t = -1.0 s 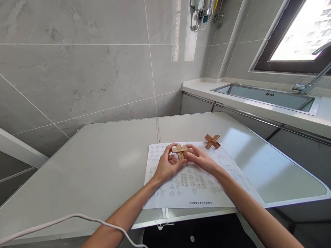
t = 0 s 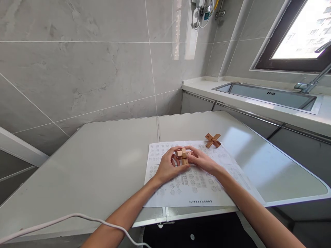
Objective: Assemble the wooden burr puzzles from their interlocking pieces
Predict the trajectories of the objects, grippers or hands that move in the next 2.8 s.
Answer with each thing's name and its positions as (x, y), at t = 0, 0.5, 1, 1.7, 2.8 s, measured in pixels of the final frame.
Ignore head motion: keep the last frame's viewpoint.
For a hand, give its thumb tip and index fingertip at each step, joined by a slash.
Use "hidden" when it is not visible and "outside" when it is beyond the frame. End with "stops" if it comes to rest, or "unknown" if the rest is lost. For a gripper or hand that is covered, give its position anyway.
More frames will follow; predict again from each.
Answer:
light wooden burr puzzle: (183, 155) (180, 153) (181, 153) (200, 140) (201, 142)
left hand: (191, 166)/(184, 149) (188, 161)/(180, 146) (188, 163)/(183, 146) (182, 154)/(177, 147) (182, 154)/(182, 155)
right hand: (187, 153)/(180, 150) (186, 151)/(187, 158) (186, 150)/(193, 160) (199, 140)/(202, 143) (191, 146)/(196, 148)

